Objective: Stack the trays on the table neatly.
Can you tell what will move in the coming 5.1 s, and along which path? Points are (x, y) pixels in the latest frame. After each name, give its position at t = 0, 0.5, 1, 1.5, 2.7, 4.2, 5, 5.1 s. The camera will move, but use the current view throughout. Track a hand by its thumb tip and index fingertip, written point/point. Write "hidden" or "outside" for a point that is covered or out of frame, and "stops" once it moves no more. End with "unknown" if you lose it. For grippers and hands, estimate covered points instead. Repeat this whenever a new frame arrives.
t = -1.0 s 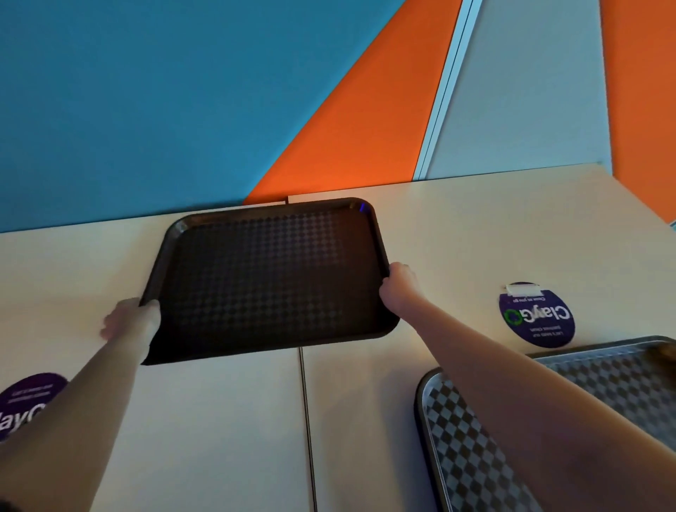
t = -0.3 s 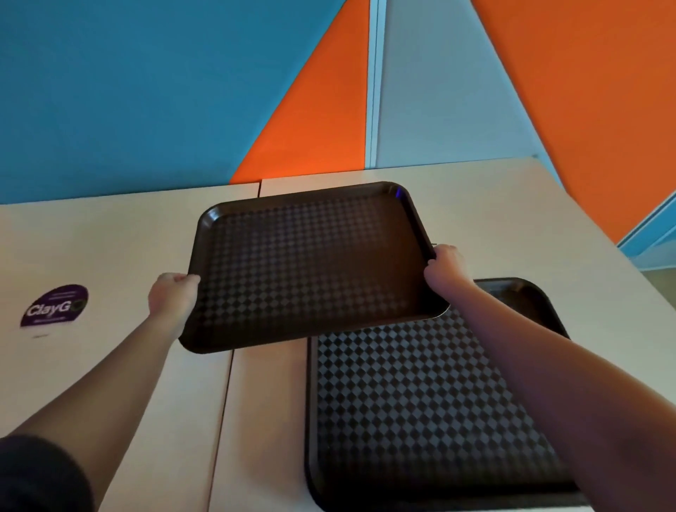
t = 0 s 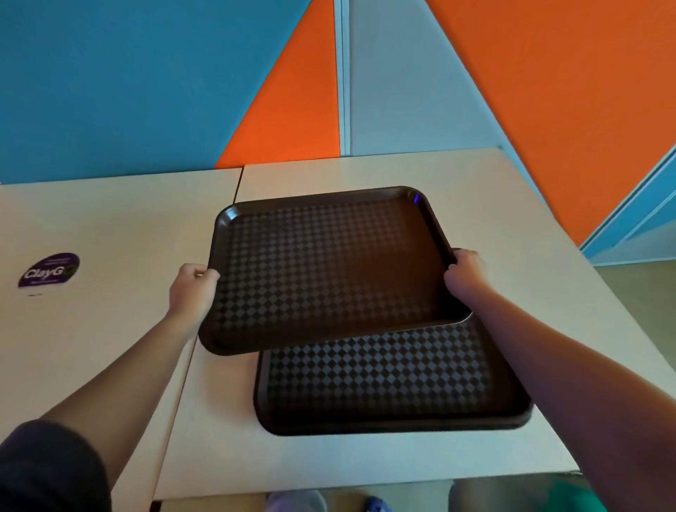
dark brown checkered tray: (332, 269) (383, 321) (386, 339) (386, 337) (382, 356) (58, 305) outside outside
dark brown checkered tray stack: (386, 361) (386, 361) hidden hidden (387, 454) (133, 389) (57, 322) (52, 318)
left hand: (215, 271)/(214, 274) (260, 317)/(258, 316) (268, 339)/(267, 345) (269, 336)/(261, 326) (259, 349)/(252, 344) outside outside outside
right hand: (454, 269)/(450, 268) (517, 335)/(514, 331) (527, 365)/(525, 345) (511, 354)/(519, 339) (493, 333)/(502, 344) (183, 261)/(206, 280) (103, 222)/(115, 228) (100, 221)/(111, 227)

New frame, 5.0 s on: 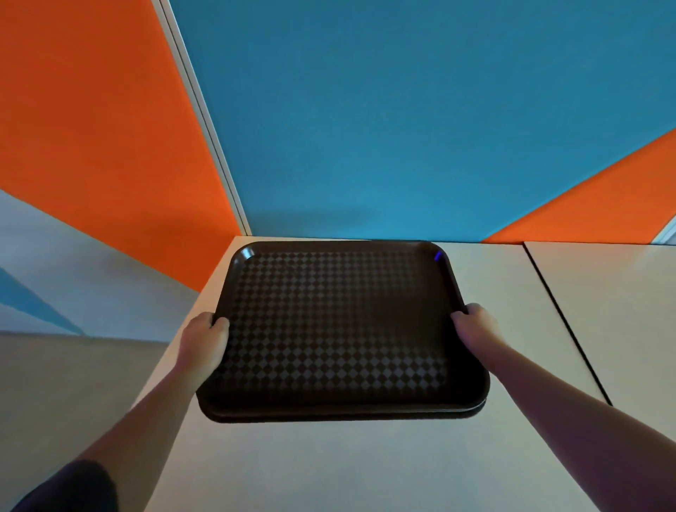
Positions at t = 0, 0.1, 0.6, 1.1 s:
dark brown checkered tray: (342, 324) (330, 317) (299, 287) (299, 281)
dark brown checkered tray stack: (343, 417) (326, 403) (290, 349) (290, 343)
left hand: (221, 321)/(220, 336) (217, 309)/(217, 323) (214, 282)/(215, 290) (218, 275)/(216, 272)
right hand: (457, 316)/(458, 321) (441, 311)/(441, 316) (390, 280)/(396, 287) (383, 278)/(393, 281)

